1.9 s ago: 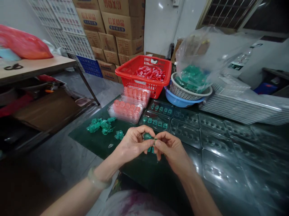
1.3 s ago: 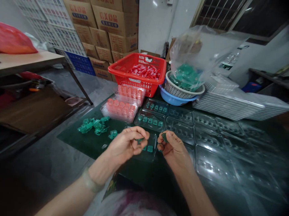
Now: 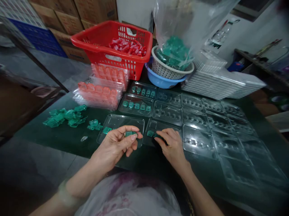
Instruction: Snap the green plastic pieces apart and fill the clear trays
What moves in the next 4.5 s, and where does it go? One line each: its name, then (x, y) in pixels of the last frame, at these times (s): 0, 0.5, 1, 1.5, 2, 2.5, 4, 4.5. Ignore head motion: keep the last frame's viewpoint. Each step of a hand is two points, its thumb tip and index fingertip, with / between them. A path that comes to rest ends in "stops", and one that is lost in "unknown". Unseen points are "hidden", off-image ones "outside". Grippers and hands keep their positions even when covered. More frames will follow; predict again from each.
green plastic piece: hidden (140, 138) (153, 144) (157, 150) (156, 146) (160, 151) (165, 137) (165, 137)
left hand: (139, 135)/(139, 130) (140, 133)/(143, 132) (154, 138)/(157, 138) (150, 131)/(148, 133) (155, 144)/(157, 149) (159, 148)/(158, 148) (155, 136)/(165, 133) (163, 152)/(165, 142)
right hand: (158, 137)/(156, 133) (156, 141)/(156, 127) (158, 148)/(155, 143) (159, 150)/(159, 148) (160, 150)/(157, 143) (164, 155)/(162, 151) (159, 152)/(157, 145) (168, 155)/(165, 152)

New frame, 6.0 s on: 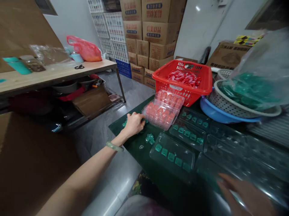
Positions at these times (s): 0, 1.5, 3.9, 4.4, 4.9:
green plastic piece: hidden hidden hidden (229, 172) (237, 181)
left hand: (143, 122)/(146, 121) (219, 170)/(212, 172) (153, 124)/(150, 127) (210, 165)/(208, 172) (218, 177)/(212, 177)
right hand: (218, 186)/(219, 177) (216, 174)/(215, 169) (220, 184)/(219, 172) (213, 173)/(210, 163) (219, 177)/(211, 168)

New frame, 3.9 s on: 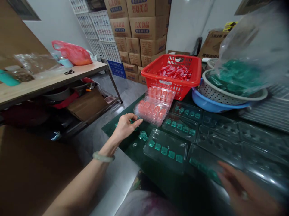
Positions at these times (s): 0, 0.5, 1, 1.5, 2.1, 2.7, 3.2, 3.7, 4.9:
green plastic piece: hidden (196, 155) (202, 161) (195, 161) (196, 159) (197, 160) (212, 137) hidden (204, 137)
left hand: (143, 121)/(141, 124) (195, 154)/(194, 161) (202, 165)/(198, 165) (195, 164)/(199, 164) (189, 164)/(198, 162) (203, 162)/(201, 160) (187, 146)/(189, 141) (120, 118)/(119, 114) (160, 133)/(159, 130)
right hand: (209, 171)/(208, 160) (198, 161)/(195, 152) (205, 164)/(198, 156) (196, 166)/(189, 156) (195, 165)/(188, 155) (204, 169)/(198, 157) (214, 142)/(209, 137) (203, 136)/(202, 135) (160, 139)/(158, 133)

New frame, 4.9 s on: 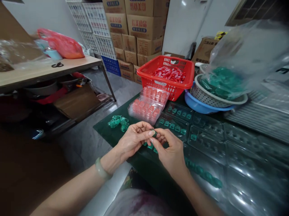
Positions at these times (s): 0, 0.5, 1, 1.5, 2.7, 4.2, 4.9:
green plastic piece: (154, 134) (138, 123) (154, 130) (171, 139) (211, 138) (199, 141) (199, 141)
left hand: (154, 132)/(153, 130) (138, 118)/(138, 124) (154, 124)/(154, 130) (171, 139)/(173, 137) (181, 138)/(180, 135) (119, 118)/(121, 115) (116, 130)/(119, 125)
right hand: (154, 138)/(152, 132) (151, 129)/(148, 125) (158, 133)/(156, 129) (174, 141)/(173, 135) (212, 141)/(209, 137) (156, 139)/(153, 135) (132, 131)/(130, 133)

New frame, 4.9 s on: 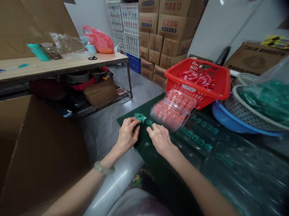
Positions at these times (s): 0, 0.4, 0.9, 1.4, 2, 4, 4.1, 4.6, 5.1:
green plastic piece: hidden hidden hidden (156, 131) (184, 154) (232, 165) (236, 164) (231, 176) (229, 182)
left hand: (139, 127)/(142, 123) (150, 129)/(153, 124) (146, 132)/(150, 128) (157, 129)/(158, 130) (195, 158)/(197, 155) (182, 140)/(180, 134) (200, 150)/(197, 145) (255, 181)/(244, 185) (250, 189)/(243, 190)
right hand: (154, 131)/(150, 132) (158, 125)/(155, 124) (154, 129)/(153, 129) (164, 134)/(160, 123) (201, 162)/(196, 153) (243, 168)/(242, 166) (248, 168)/(247, 166) (250, 186)/(248, 182) (245, 193)/(244, 193)

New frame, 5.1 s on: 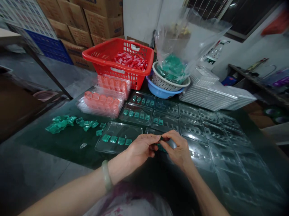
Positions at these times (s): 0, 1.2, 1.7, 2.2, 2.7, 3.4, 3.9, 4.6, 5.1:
green plastic piece: (161, 139) hidden (164, 127) stops
green plastic piece: hidden hidden hidden hidden (73, 130) (145, 130) (169, 125) (162, 128) (156, 132)
left hand: (162, 137)/(160, 140) (67, 130)/(69, 117) (67, 129)/(68, 125) (60, 128)/(62, 121) (91, 128)/(93, 131) (142, 137)/(145, 134) unknown
right hand: (162, 141)/(162, 141) (168, 126)/(166, 119) (98, 121)/(98, 122) (93, 121)/(93, 122) (99, 131)/(96, 126) (150, 129)/(146, 126) (171, 124)/(170, 123) (173, 128)/(175, 120) (77, 142)/(74, 131)

